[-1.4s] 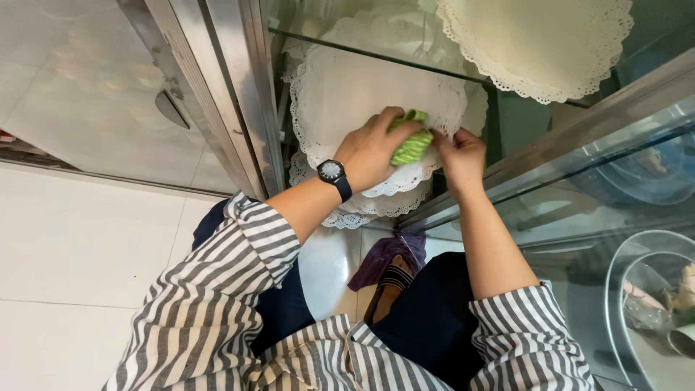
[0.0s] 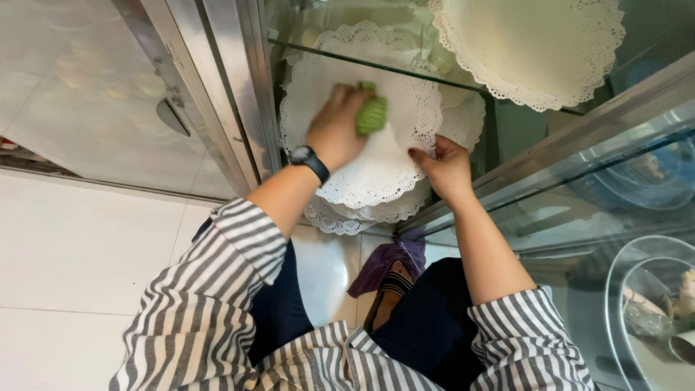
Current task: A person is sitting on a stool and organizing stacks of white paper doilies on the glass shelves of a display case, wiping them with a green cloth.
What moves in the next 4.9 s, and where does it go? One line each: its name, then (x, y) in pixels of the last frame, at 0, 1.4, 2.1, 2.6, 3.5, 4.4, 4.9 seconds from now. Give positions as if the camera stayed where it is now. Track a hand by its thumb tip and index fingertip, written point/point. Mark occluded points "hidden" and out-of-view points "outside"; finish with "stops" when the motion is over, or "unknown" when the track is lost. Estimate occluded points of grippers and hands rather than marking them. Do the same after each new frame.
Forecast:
green striped cloth: (370, 111) (392, 225) (399, 211) (399, 203) (403, 174) (367, 107) (348, 92)
white lace paper doily: (362, 122) (342, 145) outside outside outside hidden hidden
white lace paper doily: hidden (372, 96) (372, 96) (372, 96) (372, 96) (364, 109) (366, 110)
left hand: (363, 132)/(373, 95) (414, 236)/(438, 250) (385, 218)/(416, 201) (384, 215)/(415, 194) (386, 186)/(419, 153) (354, 127)/(378, 96) (339, 110)/(352, 76)
right hand: (407, 150)/(414, 138) (423, 172)/(404, 182) outside outside (445, 131)/(448, 125) (414, 153)/(425, 128) (414, 157)/(426, 130)

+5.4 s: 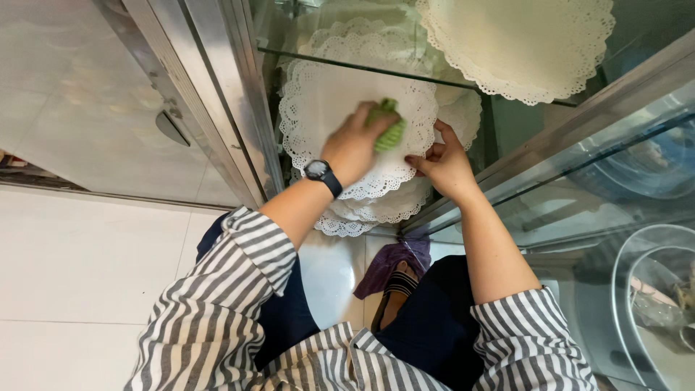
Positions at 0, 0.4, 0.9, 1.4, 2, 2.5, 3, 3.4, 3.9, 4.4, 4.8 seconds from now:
green striped cloth: (387, 126) (357, 103) (353, 98) (346, 96) stops
left hand: (372, 144)/(400, 116) (348, 124)/(365, 90) (345, 121)/(360, 84) (341, 113)/(349, 80) stops
right hand: (407, 158)/(434, 123) (408, 158)/(442, 109) (407, 158)/(444, 112) (412, 150)/(436, 108) (411, 148)/(433, 105) (411, 150)/(437, 104) (408, 153)/(436, 104) (405, 152)/(434, 105) (407, 151)/(436, 103) (405, 154)/(413, 119) (409, 152)/(410, 126)

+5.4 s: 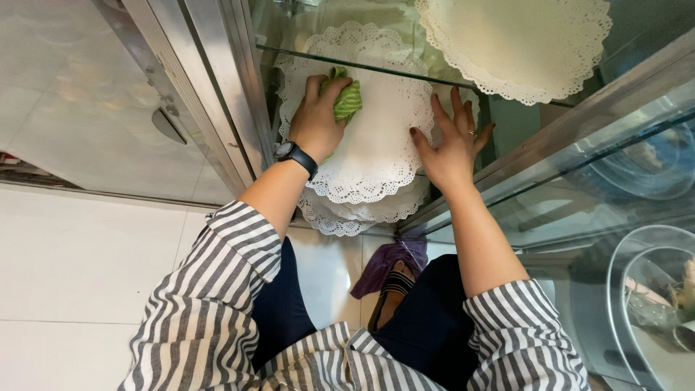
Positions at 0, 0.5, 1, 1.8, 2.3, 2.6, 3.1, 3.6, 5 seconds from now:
green striped cloth: (345, 96) (357, 100) (331, 87) (341, 88) (341, 93) (341, 97) (342, 99) (340, 101) (383, 129)
white lace paper doily: (356, 115) (357, 117) (365, 129) outside outside outside outside stops
white lace paper doily: hidden hidden hidden (335, 142) (335, 142) (335, 142) (335, 142) (351, 145) (358, 115)
left hand: (340, 114)/(348, 81) (346, 121)/(363, 83) (325, 102)/(327, 67) (330, 112)/(344, 71) (335, 115)/(344, 78) (334, 117)/(343, 84) (334, 120)/(343, 86) (337, 117)/(343, 85) (363, 144)/(395, 118)
right hand: (414, 129)/(433, 97) (405, 129)/(414, 128) (426, 135)/(433, 143) outside outside outside outside (398, 145)/(415, 134) (402, 163)/(412, 126)

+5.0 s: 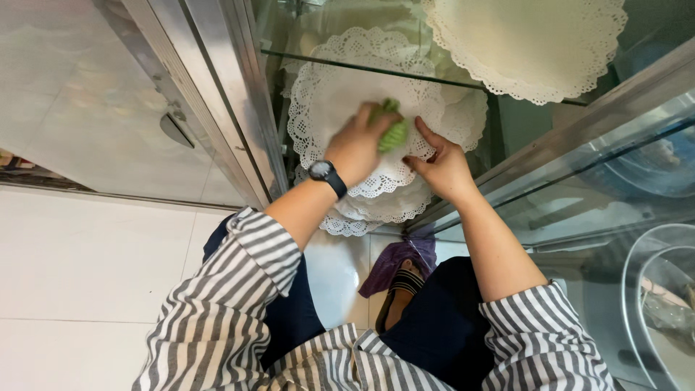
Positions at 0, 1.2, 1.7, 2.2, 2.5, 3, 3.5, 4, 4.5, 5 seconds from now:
green striped cloth: (390, 128) (391, 132) (344, 93) (350, 105) (351, 93) (354, 95) (368, 145) (372, 135) (391, 149) (387, 157)
white lace paper doily: (365, 114) (366, 120) (401, 148) (400, 1) outside outside outside stops
white lace paper doily: hidden hidden hidden hidden hidden hidden hidden (358, 47) (363, 112) (368, 120)
left hand: (371, 144)/(402, 116) (376, 149)/(401, 123) (338, 110)/(343, 74) (347, 115)/(340, 96) (346, 113)/(353, 74) (353, 114)/(357, 75) (362, 146)/(358, 129) (360, 145)/(379, 121) (387, 160)/(407, 124) (381, 171)/(401, 145)
right hand: (410, 162)/(419, 124) (412, 167)/(419, 128) (458, 173)/(442, 162) outside outside outside (318, 108)/(315, 102) (355, 73)/(350, 66) (424, 158)/(423, 154) (410, 154)/(418, 124)

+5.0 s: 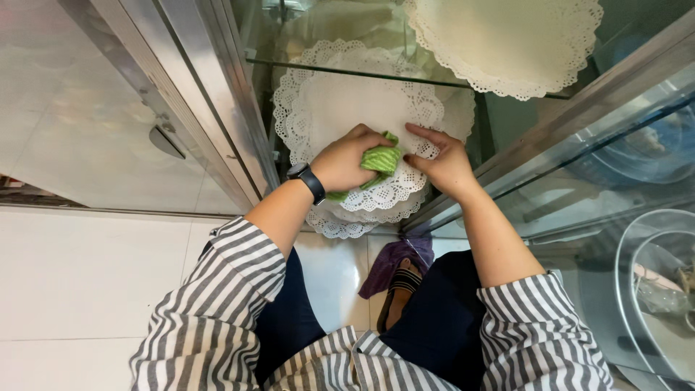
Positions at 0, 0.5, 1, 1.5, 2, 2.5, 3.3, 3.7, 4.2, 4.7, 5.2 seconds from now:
green striped cloth: (379, 160) (369, 127) (347, 108) (365, 119) (328, 167) (340, 107) (332, 98) (351, 108) (381, 139) (373, 138) (354, 120)
white lace paper doily: (358, 124) (360, 127) (361, 129) (401, 121) (404, 124) outside outside stops
small white lace paper doily: hidden hidden hidden hidden hidden (335, 120) (335, 120) (341, 131) (358, 120) (356, 123) (356, 127)
left hand: (374, 174)/(392, 146) (366, 146)/(376, 114) (348, 124)/(351, 94) (361, 134)/(368, 106) (341, 123)/(338, 108) (343, 118)/(339, 86) (334, 106)/(325, 77) (352, 115)/(349, 85) (380, 150)/(390, 124) (371, 149)/(382, 121) (355, 139)/(358, 105)
right hand: (401, 155)/(408, 126) (405, 156)/(413, 124) (409, 157)/(415, 124) (464, 138)/(454, 134) (496, 163)/(490, 142) outside (408, 84)/(391, 59) (379, 140)/(384, 124) (393, 144)/(398, 117) (392, 149)/(395, 121) (393, 154)/(396, 128)

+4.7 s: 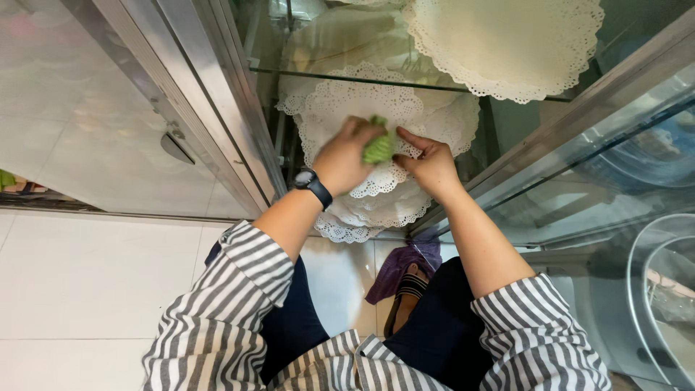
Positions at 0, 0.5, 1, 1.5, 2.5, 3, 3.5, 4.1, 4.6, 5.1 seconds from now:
green striped cloth: (377, 144) (358, 127) (328, 103) (338, 108) (350, 123) (348, 141) (344, 140) (365, 214) (362, 132) (382, 117)
small white lace paper doily: (361, 130) (360, 134) (417, 116) outside (507, 42) stops
scalloped cream paper doily stack: hidden hidden hidden hidden hidden (350, 49) (357, 49) (379, 115) (380, 125) (379, 125)
left hand: (376, 156)/(385, 128) (359, 146)/(362, 113) (335, 118)/(329, 81) (340, 120)/(337, 88) (348, 144)/(353, 109) (343, 156)/(335, 131) (334, 154)/(332, 132) (355, 216)/(381, 204) (362, 141)/(360, 110) (404, 155)/(393, 110)
right hand: (396, 155)/(399, 128) (397, 160)/(401, 134) (458, 151)/(455, 144) (532, 26)/outside (343, 172)/(333, 150) (333, 57)/(316, 28) (357, 56)/(384, 29) (433, 159)/(412, 150) (424, 144)/(446, 110) (430, 141)/(442, 113)

